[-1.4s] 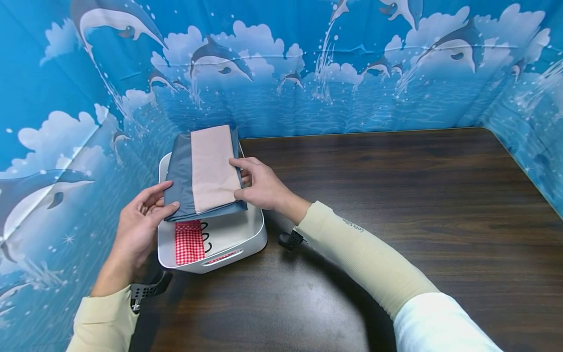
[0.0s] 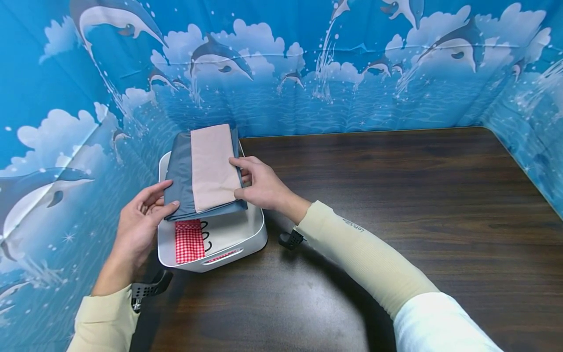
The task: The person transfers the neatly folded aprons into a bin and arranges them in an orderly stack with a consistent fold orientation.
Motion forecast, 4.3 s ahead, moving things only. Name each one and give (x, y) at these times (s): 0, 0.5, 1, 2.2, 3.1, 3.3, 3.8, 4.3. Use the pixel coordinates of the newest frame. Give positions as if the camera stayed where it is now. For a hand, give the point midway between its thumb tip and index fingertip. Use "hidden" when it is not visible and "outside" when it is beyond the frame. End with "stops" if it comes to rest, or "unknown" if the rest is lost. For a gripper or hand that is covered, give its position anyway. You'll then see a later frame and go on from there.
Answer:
stack of folded blue and pink aprons: (205, 172) (205, 173) (202, 172) (206, 182) (204, 183) stops
left hand: (169, 190) (169, 190) (164, 192) (168, 202) (165, 203) (162, 204) stops

